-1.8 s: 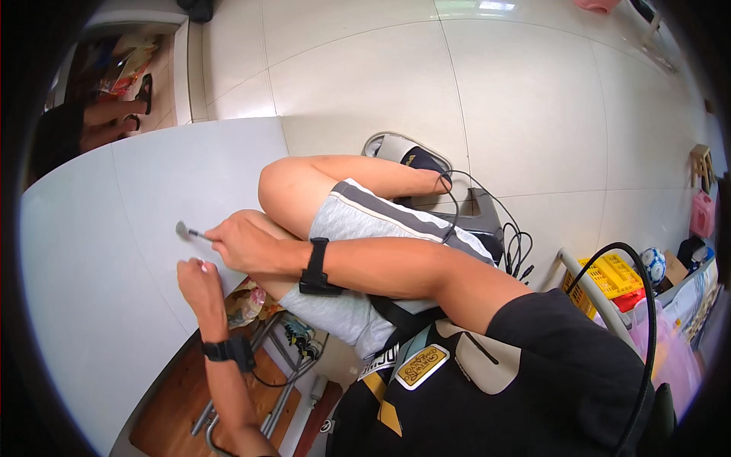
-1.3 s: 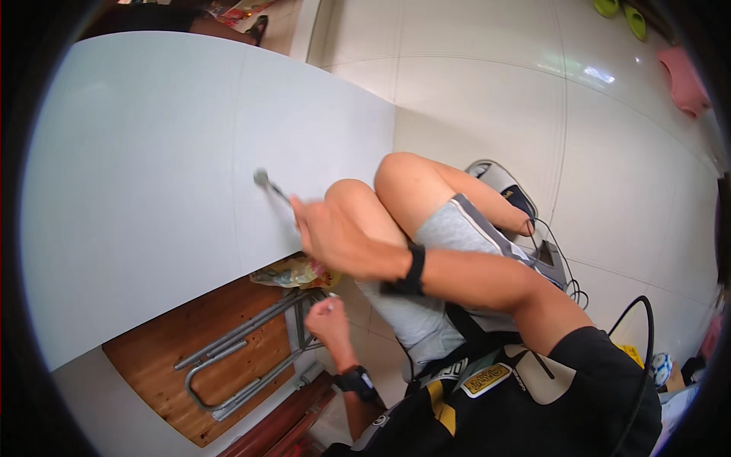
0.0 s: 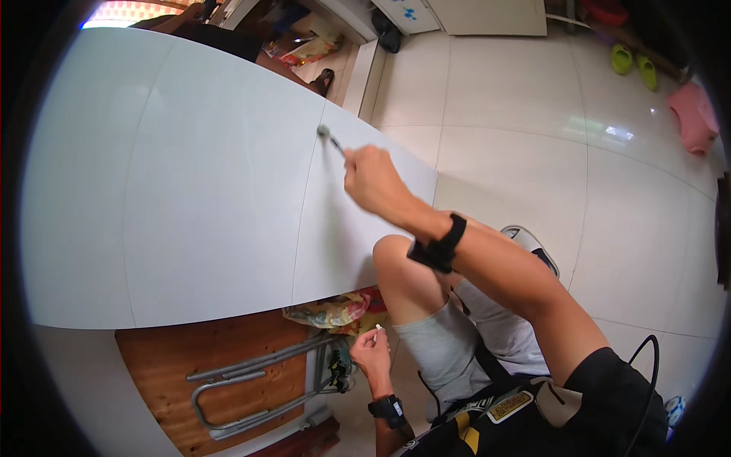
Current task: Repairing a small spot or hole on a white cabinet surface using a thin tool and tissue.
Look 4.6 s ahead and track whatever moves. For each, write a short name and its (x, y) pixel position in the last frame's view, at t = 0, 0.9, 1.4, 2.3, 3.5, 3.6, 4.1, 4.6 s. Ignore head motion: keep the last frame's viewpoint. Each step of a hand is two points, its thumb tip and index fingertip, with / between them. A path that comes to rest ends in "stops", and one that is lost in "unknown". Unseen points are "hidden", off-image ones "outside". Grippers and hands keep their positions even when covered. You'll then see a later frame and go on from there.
small metal hammer-like tool: (337, 145) (385, 221) (415, 198) (353, 284) (338, 295) (355, 285) (350, 276) (344, 266)
small white chalk-like piece: (377, 329) (311, 197) (354, 274) (409, 358) (405, 336) stops
left hand: (381, 329)/(378, 331) (317, 205)/(314, 210) (333, 231)/(334, 233) (411, 351)/(408, 351) (408, 335)/(405, 335) stops
right hand: (349, 157)/(354, 175) (401, 245)/(395, 228) (431, 220)/(425, 207) (377, 305)/(365, 289) (359, 318)/(350, 298) (373, 303)/(367, 288) (365, 297)/(361, 278) (364, 280)/(354, 275)

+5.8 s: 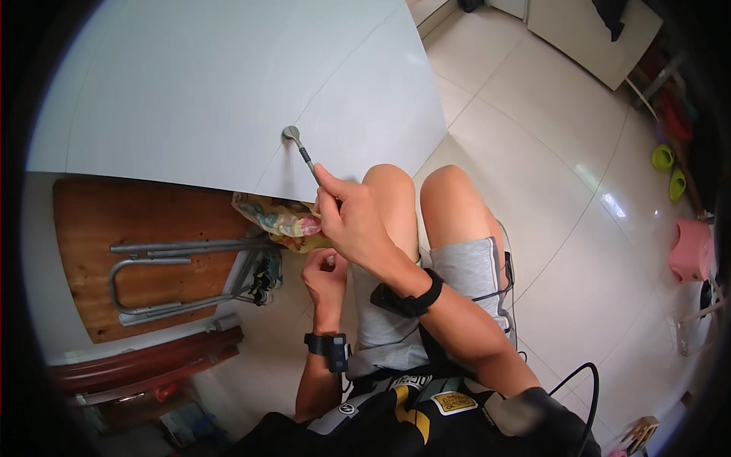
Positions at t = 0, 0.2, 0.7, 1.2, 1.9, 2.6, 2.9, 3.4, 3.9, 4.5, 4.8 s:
small metal hammer-like tool: (306, 157) (339, 143) (327, 171) (347, 148) (369, 137) (398, 130) (408, 133) (414, 134) (370, 135) (341, 161) (341, 156)
small white chalk-like piece: (331, 259) (336, 257) (335, 259) (330, 262) (334, 197) hidden hidden hidden (338, 188) (345, 272) (346, 257)
left hand: (336, 253)/(333, 252) (337, 258)/(335, 256) (336, 262)/(335, 262) (331, 265)/(330, 264) (334, 204)/(331, 202) (355, 92)/(356, 95) (378, 36)/(379, 38) (391, 63)/(389, 63) (340, 197)/(340, 195) (345, 275)/(342, 275) (346, 262)/(343, 261)
right hand: (332, 184)/(322, 180) (351, 179)/(342, 161) (347, 204)/(345, 170) (363, 180)/(353, 165) (377, 168)/(372, 152) (406, 152)/(399, 138) (410, 154)/(405, 142) (419, 151)/(413, 140) (381, 175)/(382, 144) (357, 204)/(352, 173) (359, 201)/(351, 170)

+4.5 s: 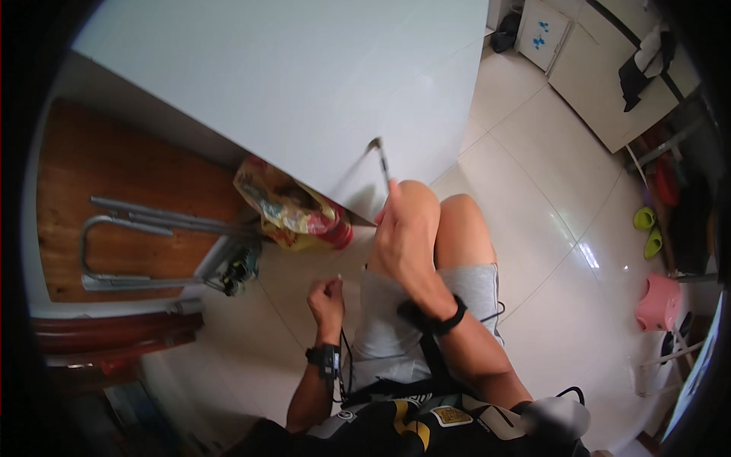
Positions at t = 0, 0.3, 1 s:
small metal hammer-like tool: (384, 166) (385, 161) (337, 201)
small white chalk-like piece: (339, 278) (345, 263) (345, 266)
left hand: (339, 281)/(335, 280) (344, 267)/(342, 266) (346, 270)/(343, 269)
right hand: (391, 212)/(392, 180) (394, 210)/(390, 177) (360, 244)/(354, 214)

